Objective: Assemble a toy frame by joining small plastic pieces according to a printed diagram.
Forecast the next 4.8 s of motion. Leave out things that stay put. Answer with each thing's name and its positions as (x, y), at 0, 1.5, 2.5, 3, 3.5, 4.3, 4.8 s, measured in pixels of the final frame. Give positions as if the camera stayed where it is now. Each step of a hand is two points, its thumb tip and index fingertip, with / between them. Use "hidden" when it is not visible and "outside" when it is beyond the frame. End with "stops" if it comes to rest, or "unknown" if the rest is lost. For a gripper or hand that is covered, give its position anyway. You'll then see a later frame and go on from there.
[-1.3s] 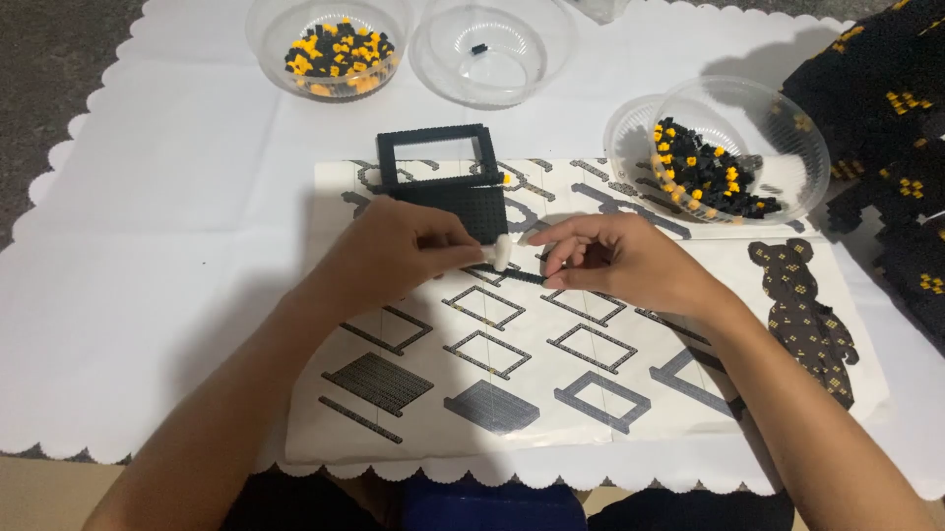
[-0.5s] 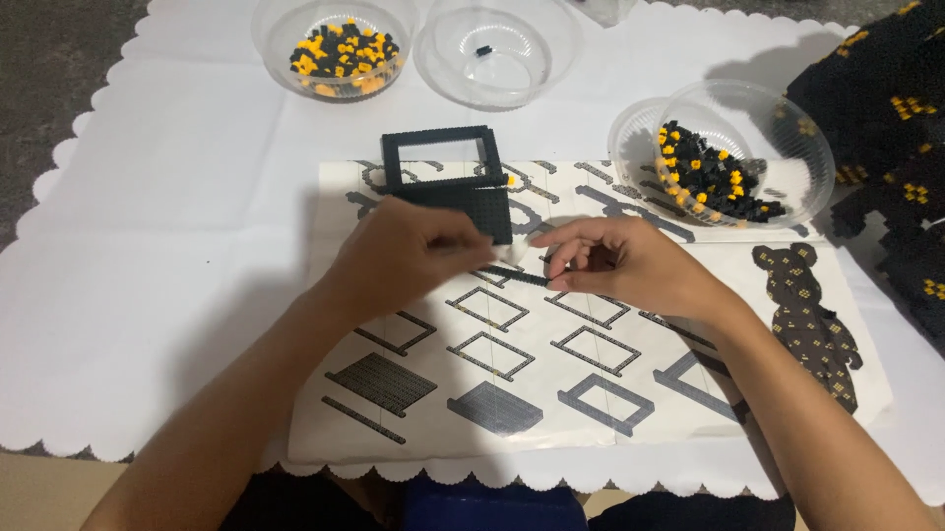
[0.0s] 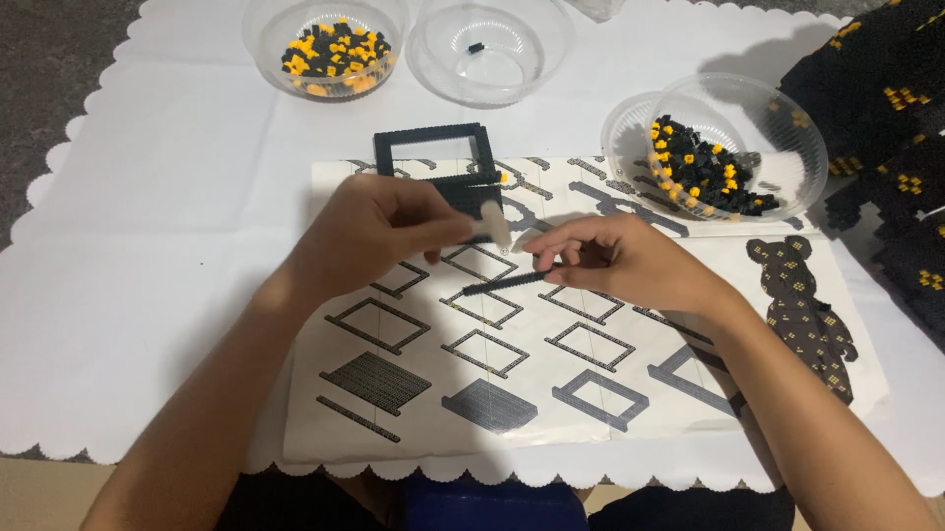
small white toy hammer: (487, 226) (474, 264) (468, 199) stops
long thin black brick strip: (509, 282) (509, 280) (515, 247) (516, 237) (520, 233) (508, 235) (508, 236)
left hand: (470, 227)/(466, 241) (464, 262)/(454, 270) (478, 259)/(488, 237) (463, 252)/(482, 215) (474, 248)/(484, 230) (467, 234)/(480, 219) (483, 250)/(491, 226)
right hand: (544, 279)/(523, 259) (550, 288)/(521, 263) (549, 264)/(536, 221) (556, 253)/(544, 213) (561, 250)/(553, 208) (548, 269)/(539, 223) (545, 259)/(544, 219)

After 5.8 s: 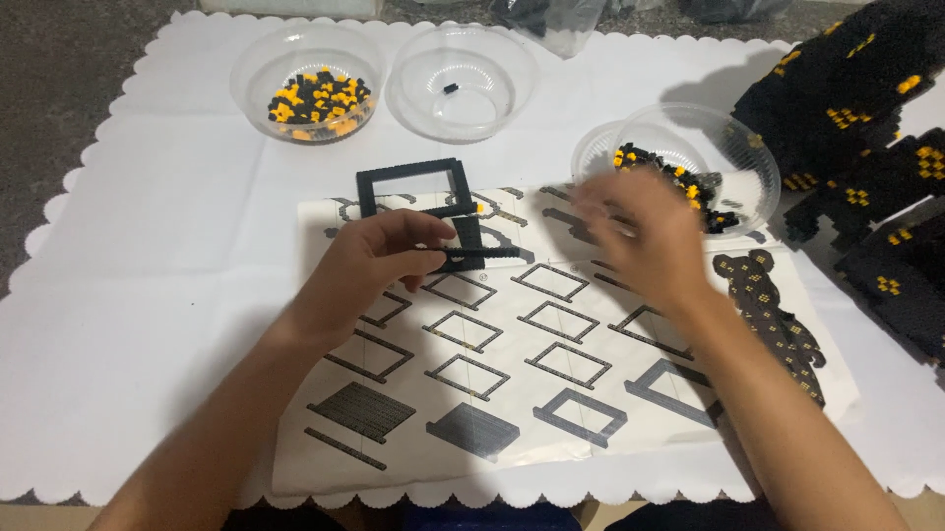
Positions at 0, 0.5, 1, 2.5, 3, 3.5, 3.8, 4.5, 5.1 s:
long thin black brick strip: (475, 252) (493, 301) stops
left hand: (438, 261)/(449, 236) (461, 304)/(476, 279) (458, 296)/(473, 271) (457, 294)/(471, 271) (461, 295)/(473, 277) stops
right hand: (584, 205)/(576, 192) (659, 193)/(658, 151) (656, 193)/(656, 159) (653, 186)/(663, 133) (665, 183)/(658, 138) (691, 125)/(672, 134) (705, 185)/(697, 143) (703, 197)/(684, 149) (698, 192)/(666, 165)

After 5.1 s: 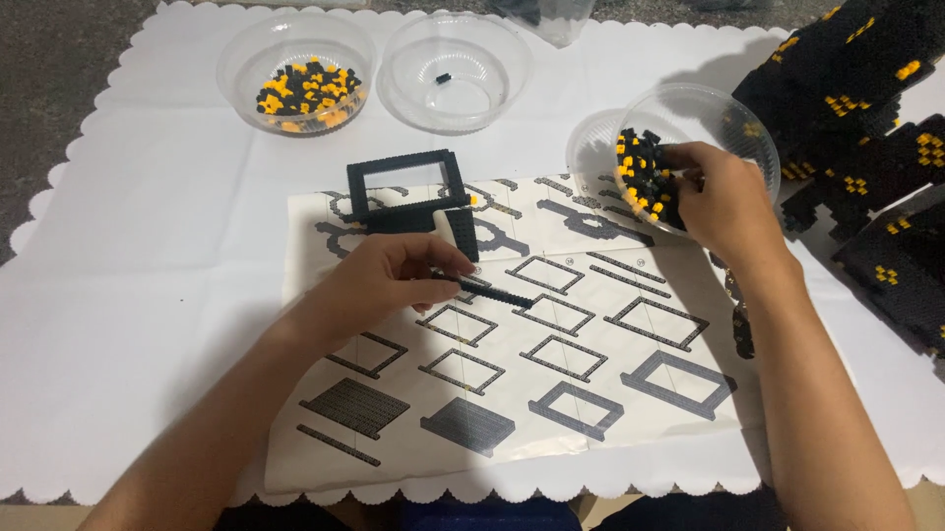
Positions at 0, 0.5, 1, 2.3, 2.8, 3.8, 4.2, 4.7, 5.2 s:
left hand: (458, 293)/(470, 276) (458, 294)/(470, 275) (459, 283)/(470, 272) (458, 263)/(467, 272) stops
right hand: (695, 182)/(663, 155) (698, 181)/(666, 161) (676, 165)/(658, 156) (652, 178)/(636, 149) (657, 191)/(650, 151) (686, 193)/(672, 151) (686, 198)/(671, 152) (668, 198)/(675, 164) (673, 188)/(676, 148)

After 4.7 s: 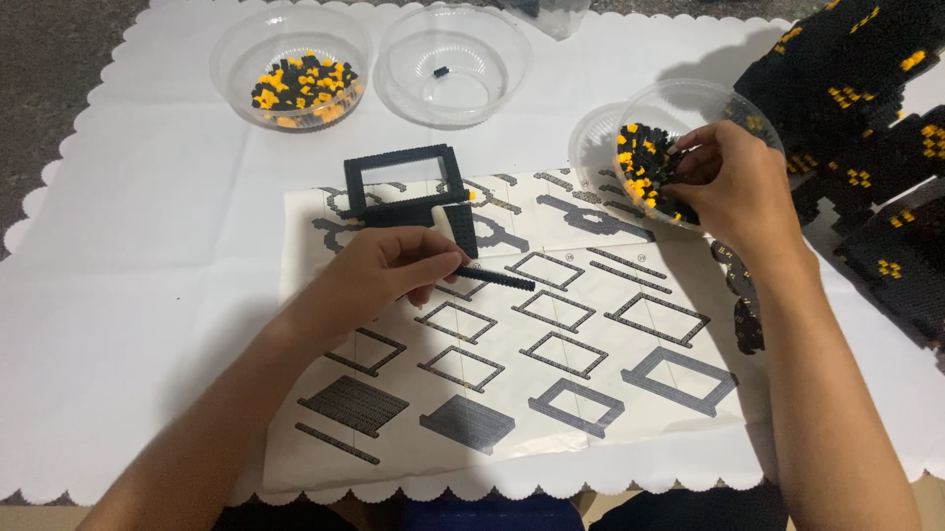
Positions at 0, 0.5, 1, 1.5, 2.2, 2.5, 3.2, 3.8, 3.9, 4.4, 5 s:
long thin black brick strip: (492, 276) (492, 277) (492, 279) (493, 279) (492, 279) (492, 279) (492, 280) (492, 280) (493, 280) (500, 288) (502, 299)
left hand: (456, 259)/(460, 274) (456, 260)/(464, 274) (457, 262)/(466, 273) (457, 262)/(467, 277) (456, 263)/(466, 273) (458, 262)/(466, 275) (456, 264)/(464, 275) (456, 263)/(468, 275) (459, 263)/(467, 276) (476, 294)/(480, 268) (477, 280)/(477, 269)
right hand: (669, 190)/(676, 156) (674, 180)/(677, 140) (700, 178)/(700, 128) (693, 190)/(686, 149) (733, 174)/(704, 127) (736, 181)/(697, 132) (713, 186)/(701, 152) (699, 163)/(711, 128) (703, 139)/(722, 102) (523, 252)/(518, 215) (489, 279)/(491, 230)

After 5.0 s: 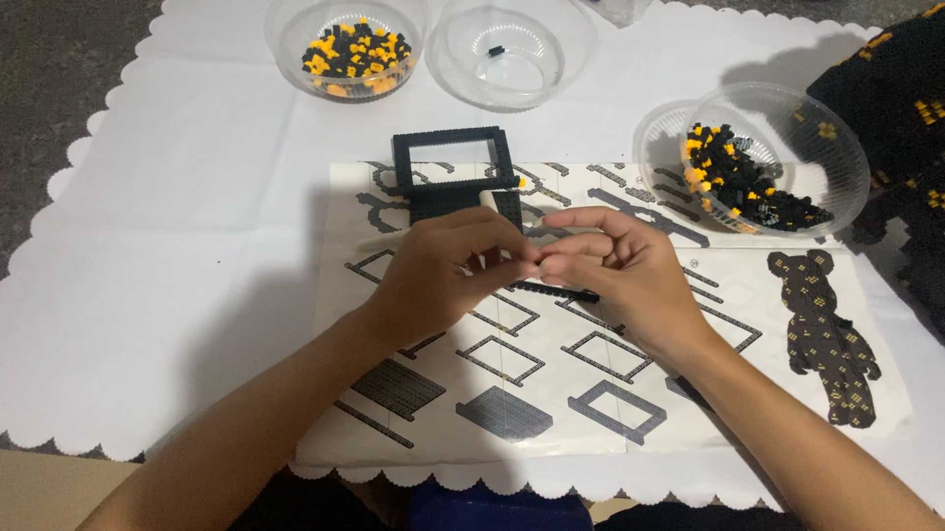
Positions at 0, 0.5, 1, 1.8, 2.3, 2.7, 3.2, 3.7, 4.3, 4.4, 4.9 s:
long thin black brick strip: (554, 291) (539, 287) (541, 285) (536, 271) (534, 265) (534, 251) (529, 245) (530, 247) (526, 256) stops
tiny black brick: (537, 265) (493, 203) (505, 221) (525, 272) hidden hidden hidden hidden hidden hidden hidden
left hand: (529, 268)/(530, 257) (479, 210)/(480, 200) (492, 232)/(502, 213) (508, 283)/(521, 267) (508, 273)/(518, 258) (500, 261)/(512, 250) (492, 243)/(503, 225) (495, 248)/(502, 231) (501, 258)/(510, 246) (502, 260)/(511, 245) (507, 268)/(514, 248)
right hand: (539, 268)/(543, 218) (551, 300)/(535, 266) (556, 287)/(541, 261) (548, 273)/(538, 246) (549, 275)/(540, 243) (553, 270)/(540, 235) (564, 266)/(548, 233) (563, 267)/(546, 235) (550, 271)/(537, 238) (544, 273)/(534, 240) (541, 277)/(530, 247)

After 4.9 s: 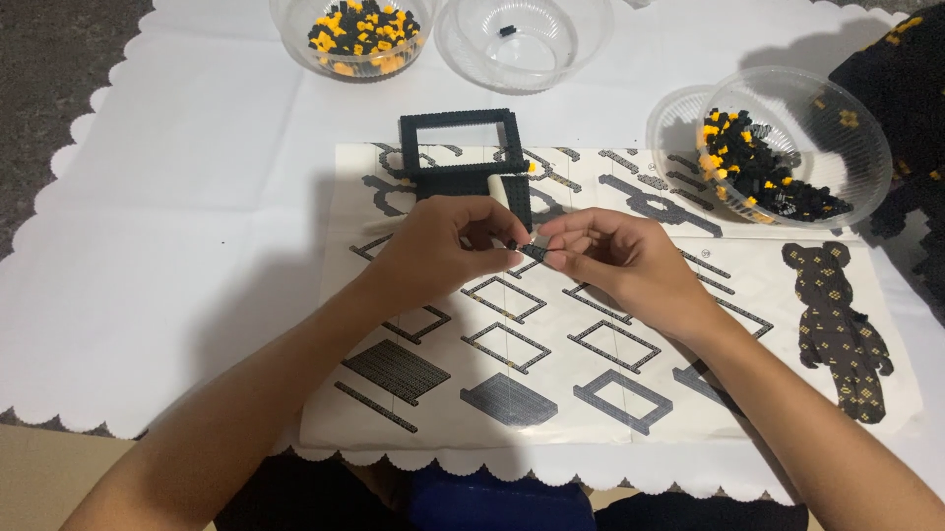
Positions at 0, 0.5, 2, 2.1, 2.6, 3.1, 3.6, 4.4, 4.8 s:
small white toy hammer: (496, 190) (496, 190) (496, 190) (496, 190) (496, 190) (484, 202) (528, 227) (522, 263) (545, 261)
long thin black brick strip: (536, 252) (542, 246) (544, 250) (542, 251) (542, 262) (560, 270) (559, 270) (550, 281) (551, 275)
left hand: (516, 258)/(524, 238) (518, 252)/(525, 237) (524, 246)/(528, 237) (521, 247)/(525, 239) (528, 266)/(532, 244) (471, 223)/(469, 189) (502, 234)/(518, 233) (503, 266)/(503, 267) (521, 262)/(517, 273)
right hand: (551, 268)/(540, 237) (553, 265)/(538, 244) (556, 261)/(539, 240) (554, 265)/(539, 242) (552, 272)/(536, 240) (542, 278)/(527, 266) (552, 279)/(541, 252) (578, 285)/(563, 257) (558, 291)/(549, 256)

